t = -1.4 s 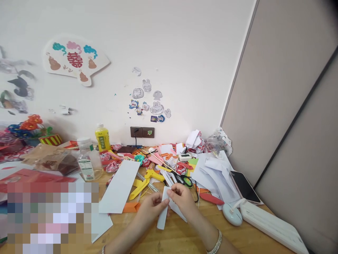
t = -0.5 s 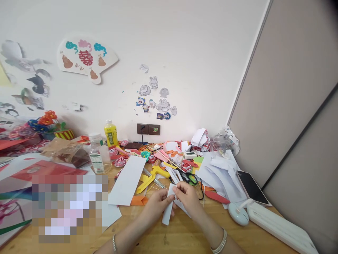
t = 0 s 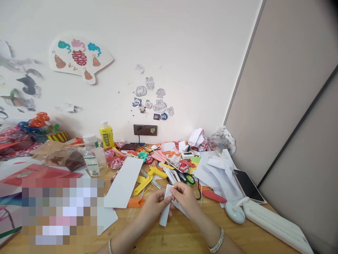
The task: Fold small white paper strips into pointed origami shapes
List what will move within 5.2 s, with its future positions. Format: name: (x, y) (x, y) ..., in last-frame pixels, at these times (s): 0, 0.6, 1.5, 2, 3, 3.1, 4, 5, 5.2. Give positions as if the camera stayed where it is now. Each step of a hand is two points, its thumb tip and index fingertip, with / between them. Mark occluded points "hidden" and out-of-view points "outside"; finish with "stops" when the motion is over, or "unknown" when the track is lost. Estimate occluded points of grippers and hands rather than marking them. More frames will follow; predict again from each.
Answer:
small folded white paper strip: (166, 205) (166, 206) (165, 213) (163, 212) (168, 201) (169, 199) (172, 192) stops
left hand: (175, 196)/(173, 200) (175, 194)/(173, 201) (169, 189)/(168, 196) (168, 188)/(167, 193) (172, 192)/(168, 201) (173, 194)/(169, 201) (175, 195)/(170, 204) (176, 197)/(173, 205) (177, 198)/(175, 203)
right hand: (171, 189)/(173, 196) (171, 188)/(174, 196) (168, 190)/(172, 198) (168, 190)/(172, 201) (176, 183)/(180, 193) (177, 182)/(182, 192) (172, 186)/(178, 196) (174, 183)/(178, 194) (174, 182)/(178, 196)

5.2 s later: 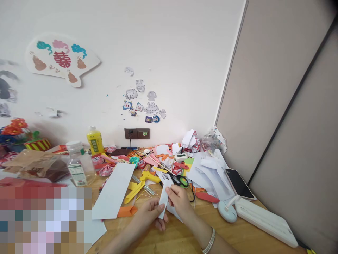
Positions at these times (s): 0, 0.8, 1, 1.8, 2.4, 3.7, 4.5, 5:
small folded white paper strip: (164, 198) (168, 196) (169, 198) (169, 196) (169, 199) (163, 212) stops
left hand: (169, 203)/(167, 209) (165, 198)/(166, 212) (166, 200)/(164, 214) (166, 199)/(165, 212) (164, 200)/(156, 215) (163, 195)/(163, 198) (162, 193)/(163, 200) (161, 193)/(161, 202)
right hand: (167, 187)/(171, 201) (166, 188)/(170, 197) (169, 184)/(169, 191) (170, 183)/(171, 192) (172, 182)/(177, 193) (163, 195)/(157, 189) (161, 196)/(158, 195) (162, 195)/(161, 197)

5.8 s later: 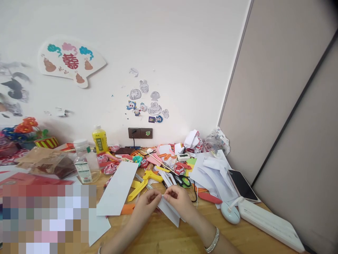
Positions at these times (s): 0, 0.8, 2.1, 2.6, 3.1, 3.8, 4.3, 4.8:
small folded white paper strip: (170, 211) (168, 211) (168, 210) (166, 200) (163, 183) stops
left hand: (164, 194)/(163, 200) (162, 194)/(160, 204) (164, 197)/(163, 208) (163, 194)/(161, 201) (163, 191)/(160, 194) (165, 194)/(162, 194) (163, 194)/(160, 193) (166, 197)/(162, 189)

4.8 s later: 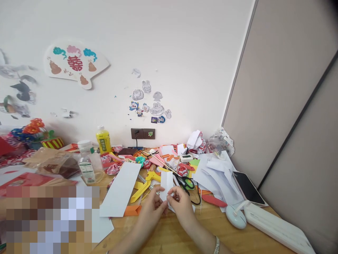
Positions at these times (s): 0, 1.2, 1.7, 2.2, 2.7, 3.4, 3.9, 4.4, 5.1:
small folded white paper strip: (166, 186) (167, 189) (168, 191) (168, 191) (169, 190) (170, 190) (170, 190) (170, 192) (166, 210)
left hand: (169, 199)/(165, 191) (168, 198)/(166, 198) (166, 201)/(166, 199) (165, 202)/(166, 198) (167, 199)/(165, 200) (167, 200)/(166, 204) (167, 198)/(165, 203) (170, 200)/(167, 204) (163, 192)/(162, 200)
right hand: (169, 197)/(168, 196) (167, 201)/(167, 194) (166, 201)/(166, 195) (166, 202)/(167, 195) (168, 200)/(169, 193) (168, 200)/(168, 194) (168, 199)/(167, 194) (172, 195)/(175, 182) (168, 199)/(162, 193)

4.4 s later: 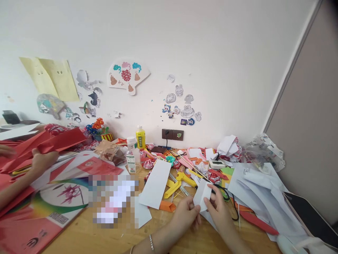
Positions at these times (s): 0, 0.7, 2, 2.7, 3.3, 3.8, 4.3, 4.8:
small folded white paper strip: (202, 195) (201, 212) (204, 217) (203, 217) (201, 193) (197, 188) stops
left hand: (204, 204)/(200, 207) (197, 193)/(195, 201) (200, 197)/(196, 202) (197, 197)/(196, 203) (196, 192)/(193, 200) (199, 195)/(196, 203) (203, 198)/(200, 205) (204, 199)/(201, 204)
right hand: (205, 199)/(207, 186) (202, 202)/(195, 194) (201, 200)/(200, 204) (202, 201)/(198, 201) (202, 204)/(195, 202) (199, 204)/(197, 205) (200, 200)/(200, 201) (201, 200)/(199, 199)

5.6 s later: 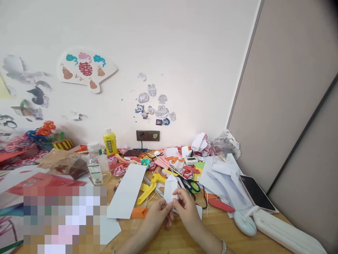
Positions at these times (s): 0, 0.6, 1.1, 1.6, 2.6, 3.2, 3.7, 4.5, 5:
small folded white paper strip: (171, 190) (172, 189) (176, 199) (172, 197) (174, 205) (176, 211) (173, 220) (170, 218) (170, 217)
left hand: (176, 200)/(171, 212) (174, 197)/(169, 209) (171, 199)/(167, 210) (166, 191)/(170, 190) (172, 198)/(168, 204) (175, 204)/(170, 212) (175, 215)/(172, 222) (173, 210)/(170, 218) (172, 209)/(168, 219)
right hand: (175, 200)/(172, 196) (174, 198)/(175, 194) (182, 190)/(181, 190) (179, 193)/(174, 192) (176, 197)/(177, 207) (179, 203)/(175, 203) (179, 208)/(175, 204) (174, 207)/(173, 211) (174, 207)/(173, 212)

